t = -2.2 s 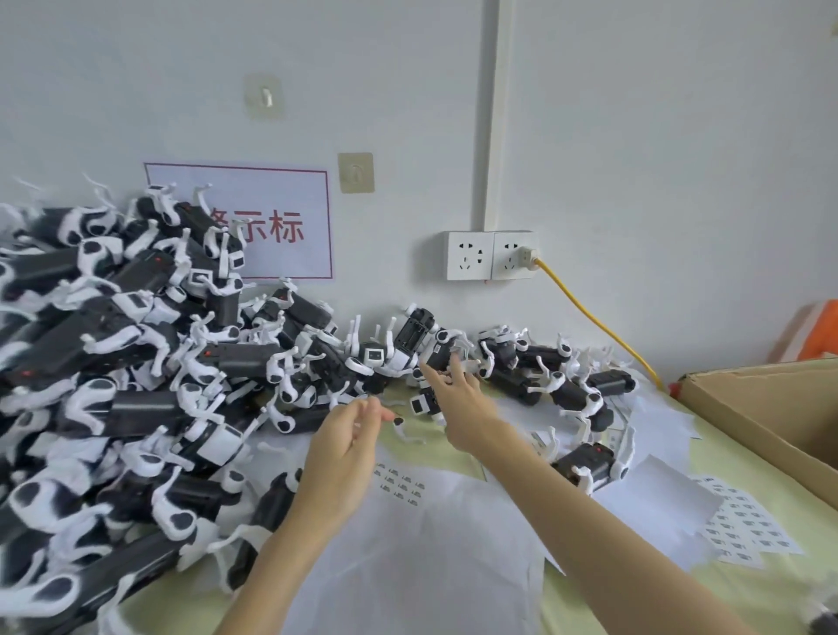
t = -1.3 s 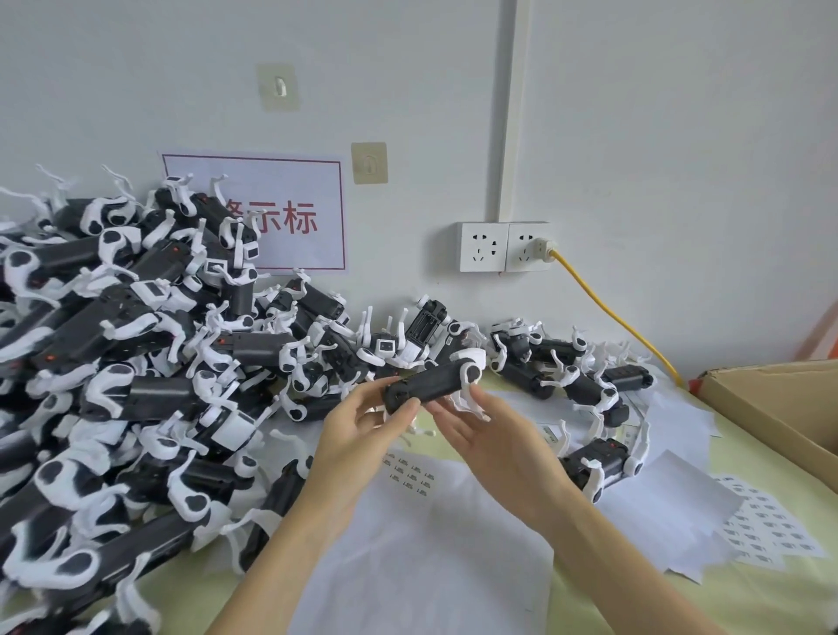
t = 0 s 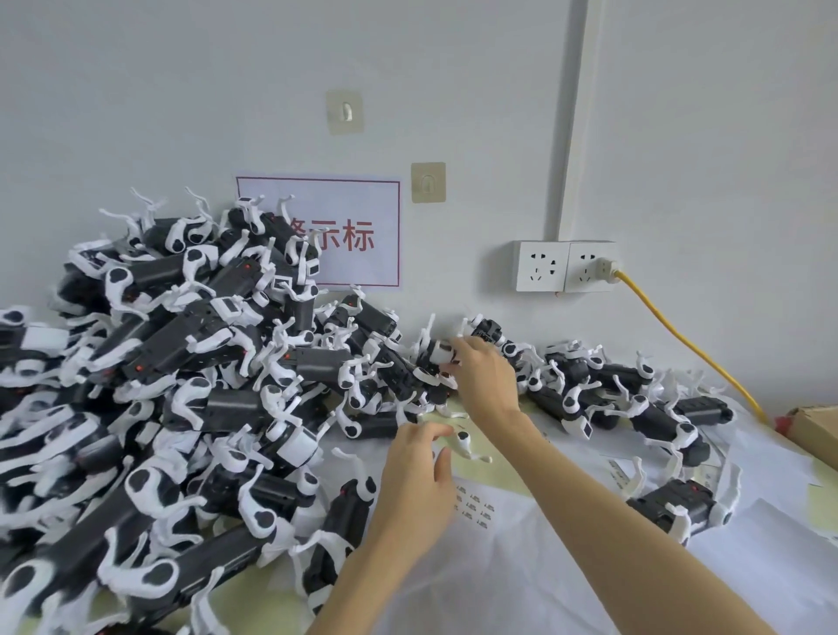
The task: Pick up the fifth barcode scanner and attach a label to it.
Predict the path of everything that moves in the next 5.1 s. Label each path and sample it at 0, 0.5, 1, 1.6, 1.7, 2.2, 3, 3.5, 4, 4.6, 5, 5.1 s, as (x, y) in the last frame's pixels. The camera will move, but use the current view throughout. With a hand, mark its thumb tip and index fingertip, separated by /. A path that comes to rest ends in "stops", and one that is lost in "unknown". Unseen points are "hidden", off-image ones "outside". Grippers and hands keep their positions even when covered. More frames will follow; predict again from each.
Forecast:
black and white robot dog toy: (441, 359) (481, 384) (482, 426) (481, 436) (493, 443) (487, 442) (472, 424) (484, 423) (492, 448) (511, 437) (507, 437) (499, 431)
left hand: (441, 445)/(456, 426) (485, 452)/(431, 383) (477, 436)/(457, 417) (501, 475)/(455, 425) (512, 490)/(474, 436) (453, 404)/(456, 403) (442, 437)/(438, 410) (464, 452)/(462, 384) (524, 477)/(492, 418) (471, 412)/(499, 402) (496, 415)/(497, 398) (510, 437)/(478, 404)
right hand: (452, 362)/(450, 334) (517, 370)/(504, 390) (524, 401)/(533, 457) (491, 421)/(464, 435) (480, 439)/(465, 445) (511, 459)/(466, 442) (497, 448)/(515, 381) (514, 451)/(512, 388) (496, 482)/(477, 443) (492, 460)/(480, 426) (493, 455)/(487, 423) (494, 453)/(491, 413)

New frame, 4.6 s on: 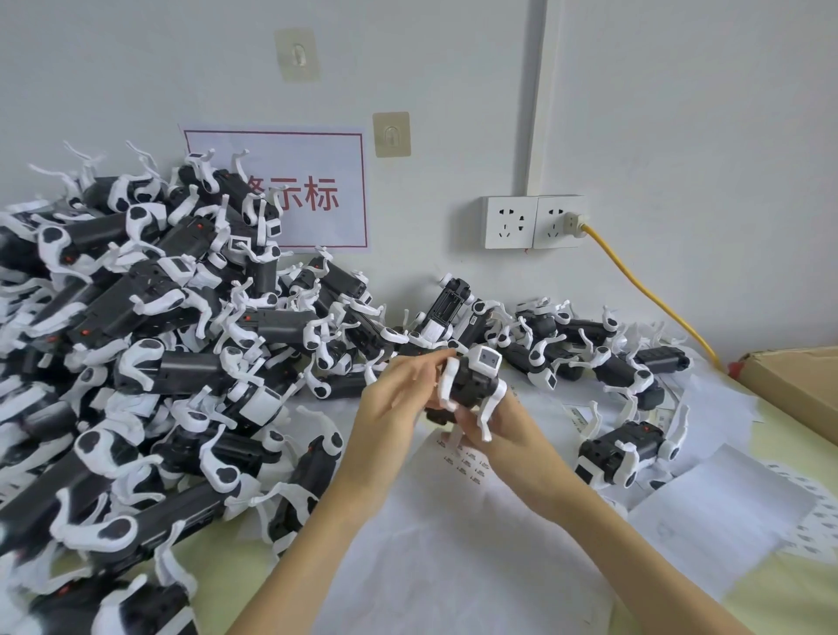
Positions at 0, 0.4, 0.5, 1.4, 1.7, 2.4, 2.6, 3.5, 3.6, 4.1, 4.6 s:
black and white robot dog toy: (467, 385) (462, 385) (455, 379) (442, 382) (425, 379) (446, 378) (430, 381) (390, 376) (399, 376) (417, 389) (416, 389)
left hand: (428, 363)/(457, 352) (450, 363)/(455, 349) (465, 384)/(437, 356) (436, 416)/(421, 350) (469, 396)/(412, 355) (429, 359)/(418, 367) (416, 357)/(401, 380) (417, 377)/(398, 375) (419, 374)/(408, 379) (430, 395)/(431, 399) (429, 393)/(431, 399)
right hand: (454, 410)/(442, 378) (455, 405)/(448, 375) (456, 403)/(452, 365) (466, 417)/(466, 353) (444, 421)/(438, 371) (455, 402)/(457, 372) (488, 364)/(471, 359) (456, 429)/(447, 411) (454, 428)/(440, 406) (446, 424)/(437, 413) (452, 424)/(445, 413)

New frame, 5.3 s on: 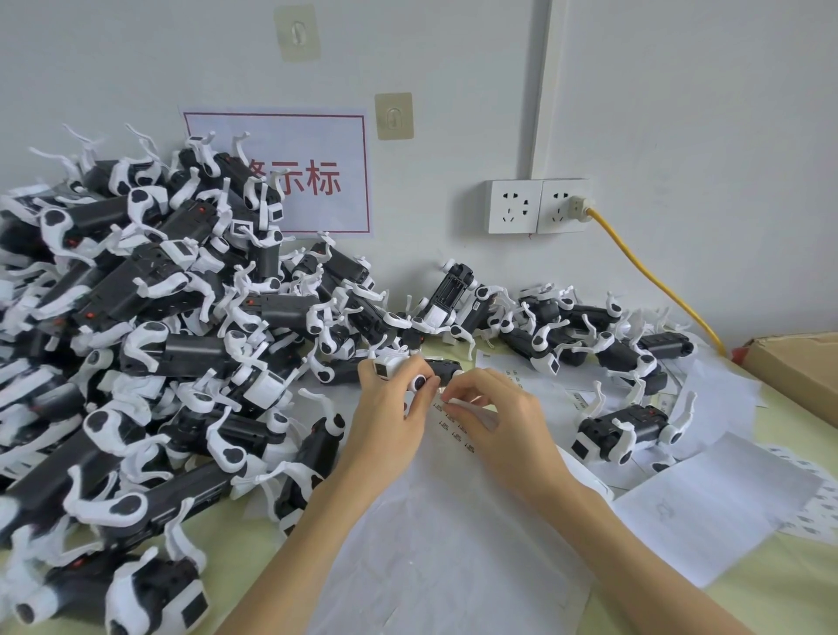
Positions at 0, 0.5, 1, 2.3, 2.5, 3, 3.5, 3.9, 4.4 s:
black and white robot dog toy: (419, 373) (382, 332) (398, 329) (438, 378) (439, 379) (445, 391) (446, 382) stops
small sticker label: hidden (447, 388) (439, 402) (456, 369) (461, 364) (449, 371) (453, 361) stops
left hand: (433, 378)/(435, 382) (372, 334)/(393, 330) (379, 329)/(393, 310) (481, 412)/(429, 309) (484, 410)/(433, 311) (451, 397)/(425, 312) (454, 379)/(424, 306) (449, 368)/(426, 307) (452, 363)/(431, 305)
right hand: (454, 409)/(447, 399) (454, 395)/(451, 390) (445, 406)/(444, 407) (466, 363)/(459, 368) (471, 361)/(453, 369) (458, 371)/(446, 377) (463, 367)/(450, 369) stops

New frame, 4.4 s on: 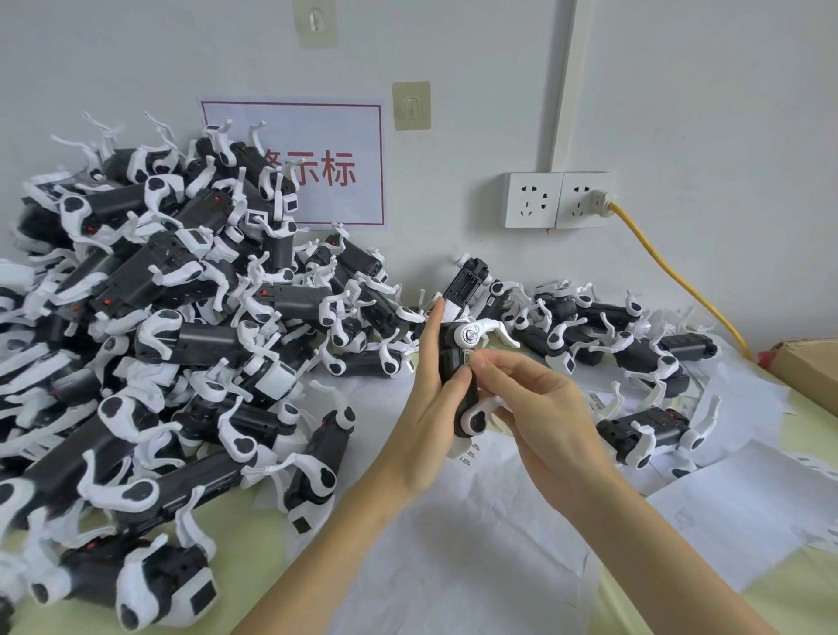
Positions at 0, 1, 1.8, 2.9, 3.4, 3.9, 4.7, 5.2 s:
small sticker label: (467, 357) (459, 363) (463, 360) (470, 365) (465, 360) (463, 364) (466, 374) (469, 378)
left hand: (466, 359)/(446, 299) (460, 371)/(459, 324) (454, 372)/(461, 323) (458, 377)/(471, 324) (455, 370)/(464, 315) (451, 365)/(459, 315) (439, 364)/(465, 324) (447, 332)/(467, 319)
right hand: (475, 362)/(467, 364) (464, 369)/(461, 369) (473, 356)/(468, 341) (470, 364)/(464, 359) (474, 369)/(457, 345) (462, 380)/(463, 353) (461, 374)/(461, 369) (471, 363)/(462, 365)

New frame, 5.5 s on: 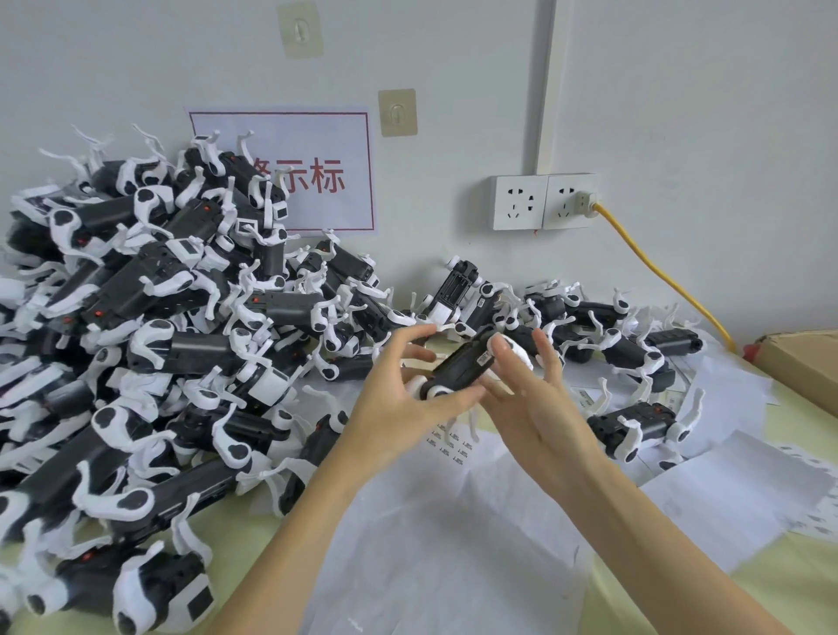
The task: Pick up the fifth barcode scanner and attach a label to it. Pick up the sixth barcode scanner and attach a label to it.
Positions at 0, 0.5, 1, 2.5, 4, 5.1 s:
black and white robot dog toy: (462, 365) (429, 357) (718, 254) hidden hidden hidden
black and white robot dog toy: (454, 288) (454, 288) (454, 288) (449, 286) (438, 377) (451, 348)
small sticker label: (483, 357) (454, 364) hidden hidden hidden hidden
left hand: (481, 393)/(446, 331) (410, 334)/(402, 329) (378, 318)/(416, 335) (398, 338)/(440, 363) (419, 352)/(405, 359) (460, 373)/(424, 322)
right hand: (493, 346)/(520, 326) (465, 360)/(450, 360) (709, 262)/(680, 272) (456, 327)/(429, 296) (476, 403)/(468, 372) (493, 356)/(494, 363)

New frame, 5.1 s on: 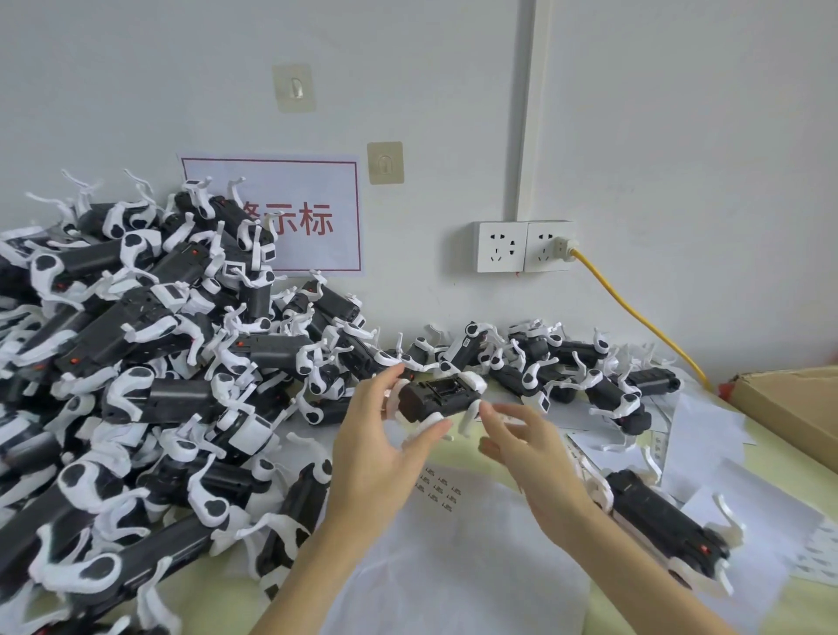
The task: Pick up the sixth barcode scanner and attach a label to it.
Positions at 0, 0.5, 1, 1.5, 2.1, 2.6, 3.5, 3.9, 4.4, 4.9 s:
black and white robot dog toy: (439, 397) (471, 403) (437, 421) (434, 418) (462, 432) (442, 410) (450, 409) (448, 419) stops
left hand: (447, 420)/(411, 367) (460, 443)/(458, 385) (414, 384)/(410, 418) (469, 428)/(420, 394) (456, 407)/(454, 385) (417, 434)/(419, 368) (439, 408)/(429, 400) (394, 368)/(434, 384) (389, 374)/(409, 409) (404, 373)/(419, 412)
right hand: (480, 400)/(480, 406) (449, 437)/(444, 429) (464, 404)/(438, 421) (449, 456)/(439, 390) (453, 450)/(447, 403) (467, 439)/(484, 377) (463, 429)/(455, 384) (455, 439)/(440, 410) (458, 435)/(443, 428) (459, 436)/(454, 397)

